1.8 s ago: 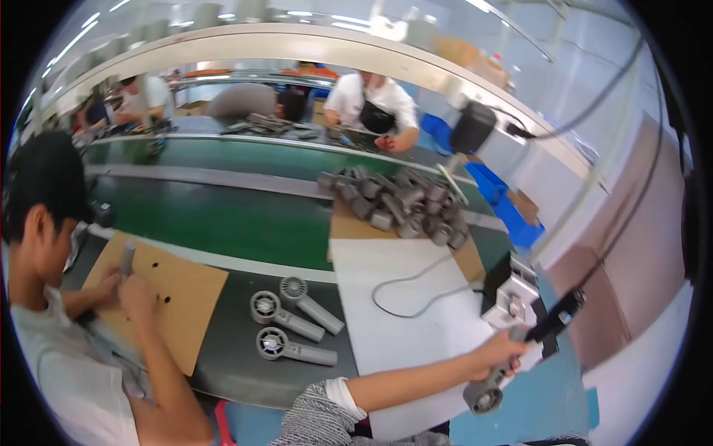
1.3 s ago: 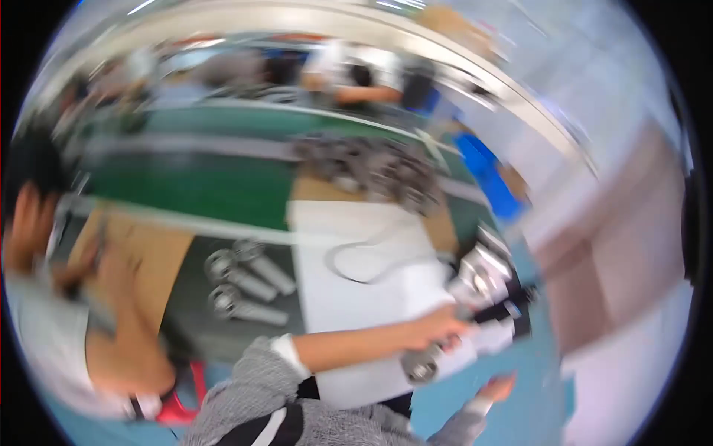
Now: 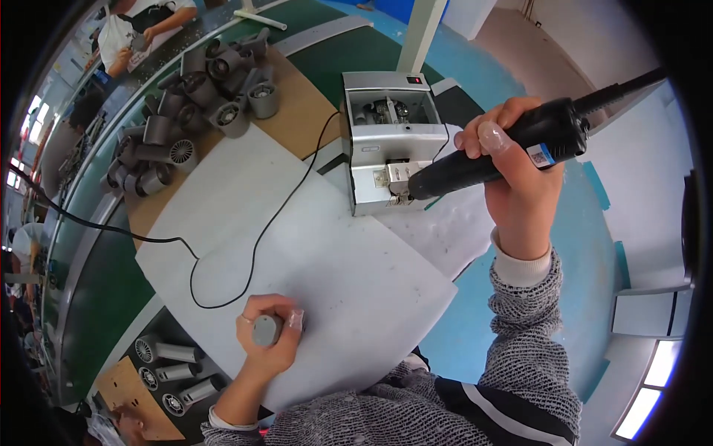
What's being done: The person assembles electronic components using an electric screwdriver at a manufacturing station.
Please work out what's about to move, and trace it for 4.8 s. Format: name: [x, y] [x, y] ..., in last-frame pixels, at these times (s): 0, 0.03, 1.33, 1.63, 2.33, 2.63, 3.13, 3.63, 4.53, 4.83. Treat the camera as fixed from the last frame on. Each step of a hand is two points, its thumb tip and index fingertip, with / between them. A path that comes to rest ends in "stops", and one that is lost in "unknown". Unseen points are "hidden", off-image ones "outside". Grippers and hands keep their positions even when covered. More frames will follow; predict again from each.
black electric screwdriver: [501, 151] [486, 143] hidden hidden hidden hidden hidden [506, 244] [373, 122] [365, 270]
gray handheld fan: [267, 330] [272, 332] [281, 341] [275, 349] [278, 349] [278, 349] [262, 340] [167, 324] stops
gray handheld fan: hidden hidden hidden hidden hidden hidden hidden hidden [146, 205] [170, 305]
left hand: [293, 318]/[288, 309] [296, 319]/[291, 311] [333, 332]/[326, 325] [335, 339]/[320, 331] [336, 339]/[322, 333] [341, 341]/[322, 335] [321, 338]/[296, 325] [151, 210]/[145, 201] [135, 178]/[100, 168] [156, 270]/[150, 273]
right hand: [486, 133]/[502, 121] [482, 133]/[499, 120] [565, 290]/[559, 237] [537, 371]/[549, 310] [500, 380]/[526, 321] [483, 380]/[514, 322] [432, 398]/[472, 349] [574, 184]/[579, 163] [474, 143]/[488, 131] [480, 138]/[487, 124]

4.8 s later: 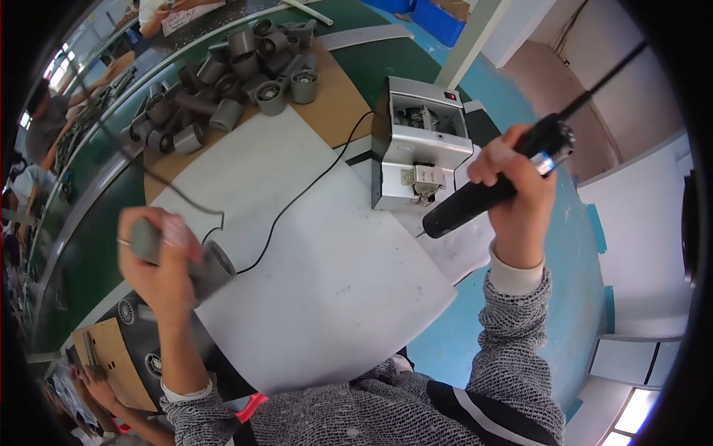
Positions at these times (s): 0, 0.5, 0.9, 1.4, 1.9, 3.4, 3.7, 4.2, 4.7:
black electric screwdriver: [499, 178] [513, 180] [502, 174] [498, 174] [502, 234] [509, 178] [500, 175] [465, 224] [426, 308]
gray handheld fan: [184, 259] [291, 320] [287, 315] [291, 315] [288, 317] [301, 315] [307, 322] [288, 315] [288, 314]
left hand: [178, 220]/[169, 223] [311, 315]/[298, 319] [309, 307]/[294, 312] [313, 308]/[298, 312] [344, 322]/[316, 321] [327, 314]/[316, 306] [329, 317]/[322, 312] [329, 314]/[322, 299] [333, 313]/[325, 303]
right hand: [507, 153]/[514, 142] [518, 156]/[532, 151] [503, 150]/[517, 145] [494, 146]/[509, 142] [546, 194]/[548, 180] [515, 151]/[526, 148] [501, 148]/[514, 145] [505, 183]/[510, 169] [491, 289]/[502, 259]

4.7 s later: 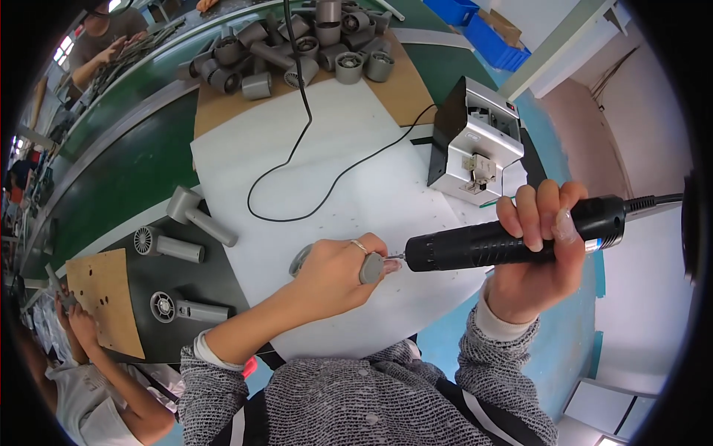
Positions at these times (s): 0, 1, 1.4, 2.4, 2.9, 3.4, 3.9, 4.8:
black electric screwdriver: [513, 239] [506, 264] [571, 205] [548, 174] [535, 182] [528, 254] [520, 265] [544, 168]
gray handheld fan: [336, 265] [330, 267] [240, 265] [225, 264] stops
gray handheld fan: hidden hidden hidden [209, 159] [353, 263] [338, 265] [342, 269] [352, 264]
left hand: [385, 269]/[381, 257] [375, 274]/[372, 259] [262, 228]/[254, 197] [224, 123]/[209, 120] [371, 255]/[368, 241] [389, 272]/[383, 258] [393, 275]/[389, 263] [376, 264]/[365, 246]
right hand: [562, 221]/[567, 204] [546, 259]/[559, 238] [596, 197]/[601, 188] [552, 156]/[562, 155] [542, 157]/[549, 154] [581, 241]/[588, 222] [550, 262]/[567, 242] [546, 148]/[558, 146]

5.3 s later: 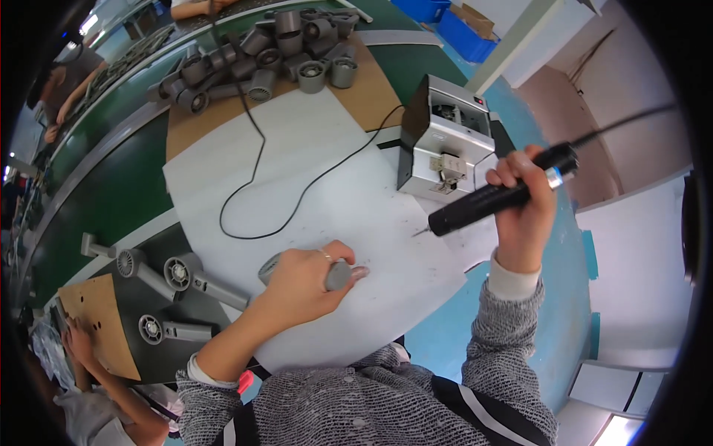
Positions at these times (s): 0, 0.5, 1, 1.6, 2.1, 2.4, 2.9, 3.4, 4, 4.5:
black electric screwdriver: [501, 193] [482, 247] [475, 264] [539, 180] [527, 173] [521, 167] [507, 188] [522, 165] stops
gray handheld fan: [306, 272] [316, 279] [313, 276] [222, 261] stops
gray handheld fan: [245, 87] [245, 87] [245, 87] [245, 87] [243, 86] [197, 112] [298, 291] [322, 286] [327, 292] [323, 286]
left hand: [353, 275]/[347, 263] [368, 283]/[361, 270] [370, 282]/[355, 267] [218, 92]/[218, 91] [207, 69]/[221, 79] [181, 72]/[171, 91] [331, 280]/[316, 277] [348, 281]/[337, 279] [352, 285]/[342, 283] [347, 281]/[339, 278]
right hand: [525, 163]/[530, 158] [527, 225]/[535, 207] [504, 250]/[521, 231] [552, 163]/[560, 158] [531, 154]/[544, 152] [522, 148]/[535, 146] [517, 161]/[526, 159] [527, 143]/[538, 143] [509, 146]/[526, 143] [519, 145]/[535, 144]

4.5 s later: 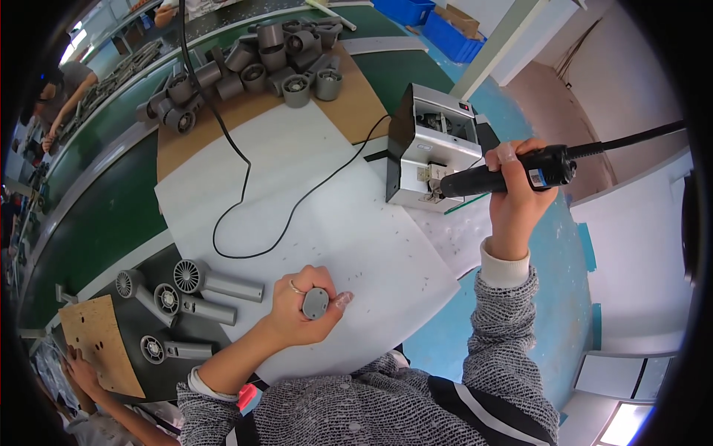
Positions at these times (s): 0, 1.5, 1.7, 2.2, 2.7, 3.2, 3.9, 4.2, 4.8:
black electric screwdriver: [507, 175] [503, 170] [496, 162] [483, 269] [465, 277] [463, 292] [531, 190] [511, 181] [484, 182]
gray handheld fan: [315, 302] [313, 302] [317, 301] [310, 299] [310, 299] [310, 301] [328, 295] [309, 293] [307, 296]
left hand: [339, 296]/[329, 295] [337, 297]/[326, 294] [345, 298]/[332, 292] [357, 301]/[348, 293] [351, 301]/[347, 291] [354, 303]/[348, 293] [353, 300]/[349, 281] [350, 299]/[333, 284] [349, 298]/[341, 288]
right hand: [504, 152]/[521, 150] [497, 146]/[512, 144] [487, 140]/[499, 137] [545, 245]/[551, 232] [519, 259]/[530, 241] [508, 280]/[525, 258] [546, 170]/[555, 167] [516, 161]/[529, 156] [493, 156]/[501, 150]

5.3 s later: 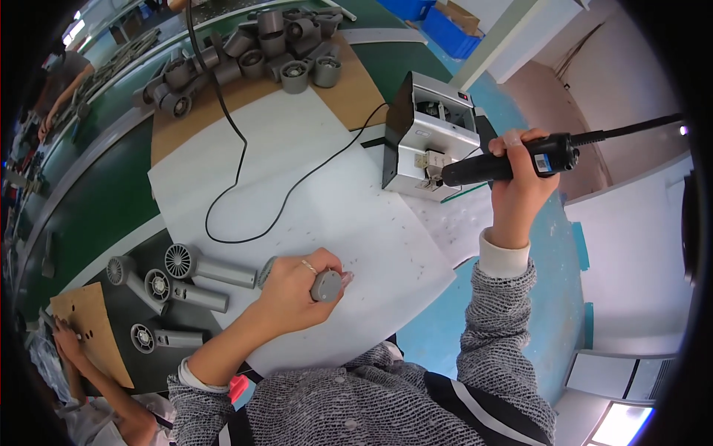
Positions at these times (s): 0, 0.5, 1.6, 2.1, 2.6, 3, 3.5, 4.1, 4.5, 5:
black electric screwdriver: [509, 163] [499, 156] [469, 265] [511, 252] [534, 190] [514, 165] [504, 151] [517, 168] [503, 159] [503, 159]
gray handheld fan: [303, 281] [301, 280] [307, 288] [284, 277] [216, 253] stops
gray handheld fan: hidden hidden hidden [240, 74] [240, 74] [226, 70] [163, 203] [316, 275] [314, 284] [314, 283]
left hand: [341, 280]/[335, 276] [334, 278]/[330, 272] [351, 292]/[346, 277] [350, 301]/[333, 274] [226, 105]/[213, 101] [238, 59]/[224, 57] [173, 183]/[150, 175] [343, 269]/[337, 257] [338, 272]/[336, 260] [336, 269]/[334, 257]
right hand: [510, 139]/[525, 138] [495, 131]/[510, 130] [515, 252]/[526, 233] [565, 244]/[567, 227] [555, 177]/[562, 169] [520, 152]/[532, 146] [498, 131]/[510, 129] [521, 147]/[533, 145] [501, 138]/[516, 138] [499, 137]/[513, 136]

